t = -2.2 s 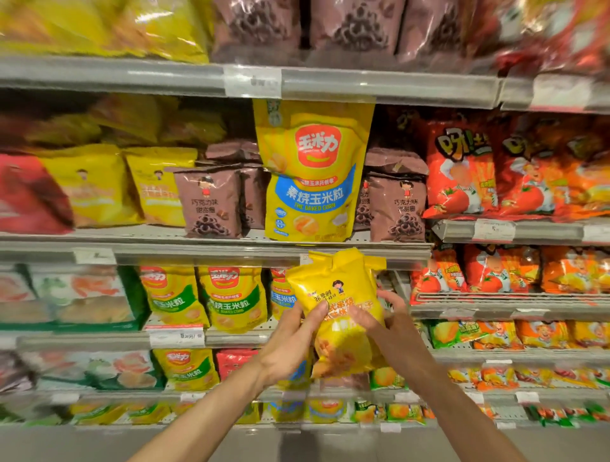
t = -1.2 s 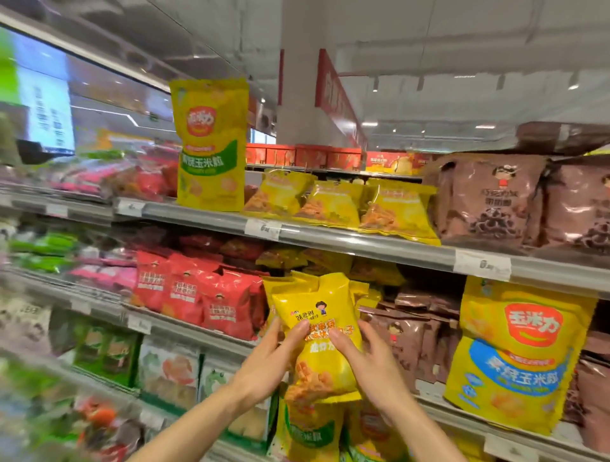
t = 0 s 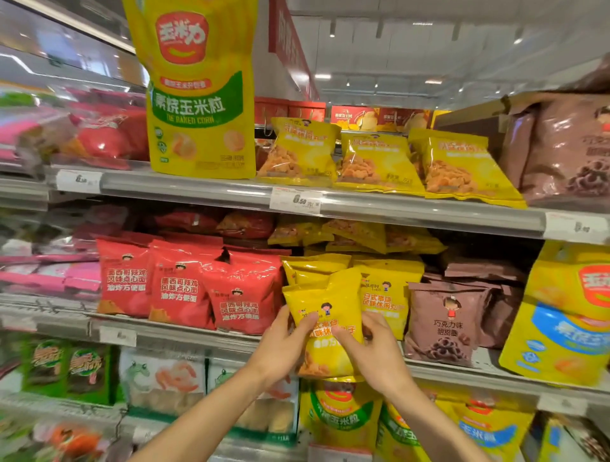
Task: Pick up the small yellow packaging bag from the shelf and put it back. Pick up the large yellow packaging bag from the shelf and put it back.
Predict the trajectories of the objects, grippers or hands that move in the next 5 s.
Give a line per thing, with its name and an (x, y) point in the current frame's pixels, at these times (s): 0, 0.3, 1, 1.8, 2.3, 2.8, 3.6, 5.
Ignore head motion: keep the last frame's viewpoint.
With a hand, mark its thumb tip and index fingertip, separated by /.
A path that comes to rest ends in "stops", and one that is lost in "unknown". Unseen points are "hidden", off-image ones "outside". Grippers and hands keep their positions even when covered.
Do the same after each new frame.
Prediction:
small yellow snack bag: (327, 326) (357, 318) (376, 308) (374, 304) stops
large yellow corn bag with green label: (195, 81) (195, 81) (195, 81) (195, 81) (195, 81) (198, 84) (150, 30) outside
left hand: (315, 314)/(312, 302) (321, 318)/(300, 286) (320, 316)/(319, 275) (326, 298)/(322, 264) (206, 158)/(191, 132) (169, 94)/(150, 82) (112, 37)/(113, 46) outside
right hand: (334, 327)/(337, 317) (370, 321)/(376, 329) (381, 310)/(397, 306) (374, 307)/(377, 273) (287, 188)/(293, 187) (221, 96)/(252, 95) (192, 42)/(216, 44) outside

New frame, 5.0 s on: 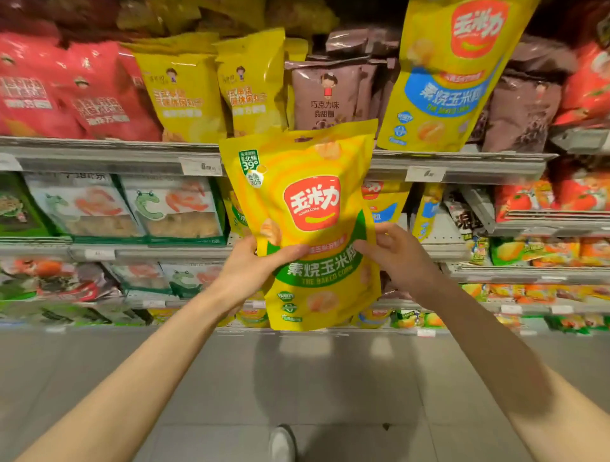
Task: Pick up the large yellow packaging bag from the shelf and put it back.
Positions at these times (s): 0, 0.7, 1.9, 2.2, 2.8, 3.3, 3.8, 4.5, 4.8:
large yellow corn bag with green label: (310, 229) (302, 287) (275, 317) (268, 318) (263, 323) (282, 303) (298, 280) (311, 270) (305, 276)
red snack bag: hidden hidden (308, 284) (306, 285) (311, 291) (337, 305) (342, 307) (346, 302) (347, 302)
left hand: (307, 251)/(299, 237) (299, 305)/(289, 293) (277, 324)/(265, 314) (266, 323)/(257, 315) (261, 326)/(254, 321) (282, 307)/(273, 303) (303, 280)/(287, 278) (312, 280)/(295, 275) (304, 291)/(291, 284)
right hand: (356, 241)/(356, 236) (328, 297)/(331, 291) (299, 286)/(308, 278) (298, 287)/(305, 276) (303, 289)/(308, 280) (332, 303)/(333, 295) (337, 303)/(338, 295) (342, 298)/(343, 289) (343, 299)/(344, 290)

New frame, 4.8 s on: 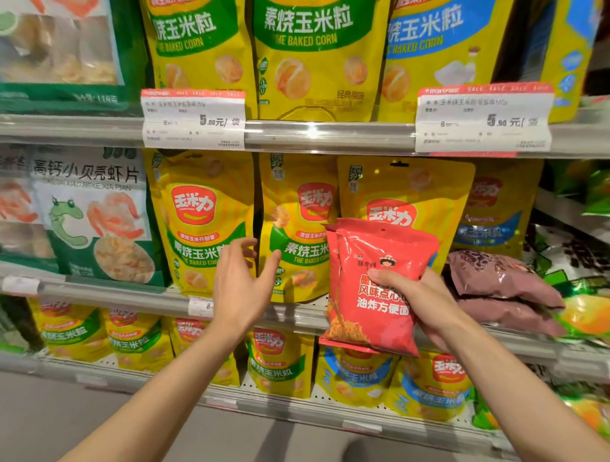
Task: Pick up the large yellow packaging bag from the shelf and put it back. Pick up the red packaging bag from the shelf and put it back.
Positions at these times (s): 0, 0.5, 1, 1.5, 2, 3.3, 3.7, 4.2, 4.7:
red snack bag: (378, 287) (364, 292) (392, 132) hidden hidden outside outside outside outside
red snack bag: (334, 283) (318, 264) (297, 100) hidden hidden outside outside outside outside
left hand: (281, 251)/(256, 240) (331, 276)/(327, 263) (327, 76)/(309, 121) unknown
right hand: (369, 276)/(371, 261) (363, 269)/(354, 263) (380, 67)/(367, 135) unknown

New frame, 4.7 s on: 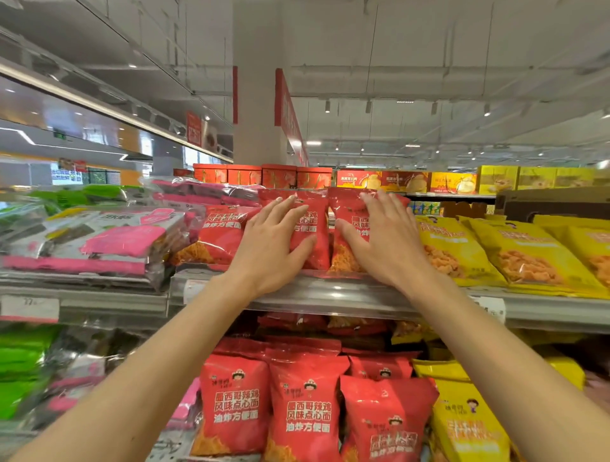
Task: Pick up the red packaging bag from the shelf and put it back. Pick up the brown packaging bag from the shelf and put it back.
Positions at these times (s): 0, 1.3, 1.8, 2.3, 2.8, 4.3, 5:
left hand: (315, 233)/(307, 200) outside outside outside outside outside outside
right hand: (339, 218)/(364, 188) outside unknown

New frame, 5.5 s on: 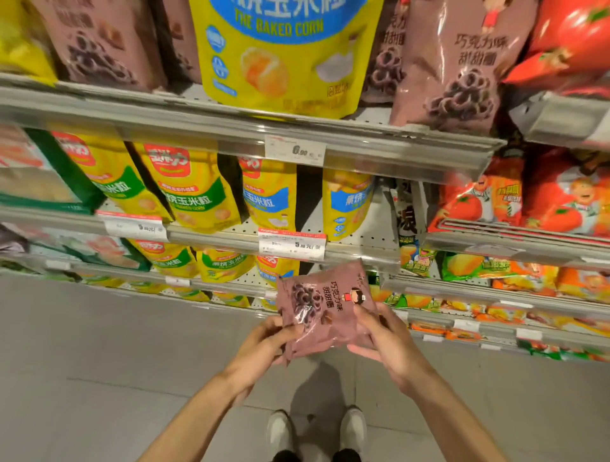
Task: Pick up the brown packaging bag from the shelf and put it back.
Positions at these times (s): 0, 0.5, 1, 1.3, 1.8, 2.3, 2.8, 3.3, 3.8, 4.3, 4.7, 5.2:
brown chocolate snack bag: (327, 309) (296, 211) (297, 65) (278, 6) (214, 59) (196, 63) (20, 17) outside outside (56, 2) (131, 7) outside
large yellow corn bag with blue label: (281, 33) (281, 33) (281, 33) (281, 33) (281, 33) (281, 33) outside outside (300, 48) (328, 29) (355, 32) (376, 44)
left hand: (304, 331)/(298, 333) (265, 284)/(250, 218) (108, 77)/(181, 84) outside (193, 13)/(238, 9) (165, 47)/(208, 38) outside outside outside/(1, 2) outside outside/(151, 13) outside
right hand: (354, 305)/(352, 306) (343, 196)/(336, 191) outside outside outside outside outside outside (295, 9)/outside outside outside outside

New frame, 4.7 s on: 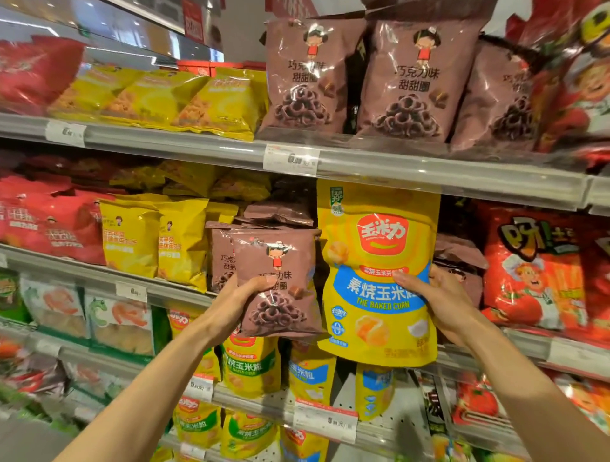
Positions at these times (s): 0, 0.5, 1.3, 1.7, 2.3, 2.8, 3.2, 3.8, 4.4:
brown chocolate snack bag: (276, 281) (297, 275) (301, 279) (301, 281) (304, 271) (299, 271) (304, 268) (302, 270) (309, 274)
large yellow corn bag with blue label: (379, 272) (390, 278) (395, 282) (421, 293) (473, 306) (446, 298) (435, 294) (440, 303) (438, 332)
left hand: (282, 284)/(276, 271) (303, 279)/(282, 251) (308, 287)/(275, 265) (303, 287)/(277, 272) (362, 280)/(331, 259) (350, 281)/(324, 238) (352, 275)/(324, 230) (352, 302)/(345, 257) (409, 349)/(388, 312)
right hand: (397, 281)/(390, 262) (408, 283)/(402, 264) (408, 284)/(405, 267) (435, 295)/(432, 274) (485, 309)/(482, 285) (459, 303)/(458, 284) (448, 300)/(448, 279) (453, 309)/(454, 287) (459, 349)/(454, 320)

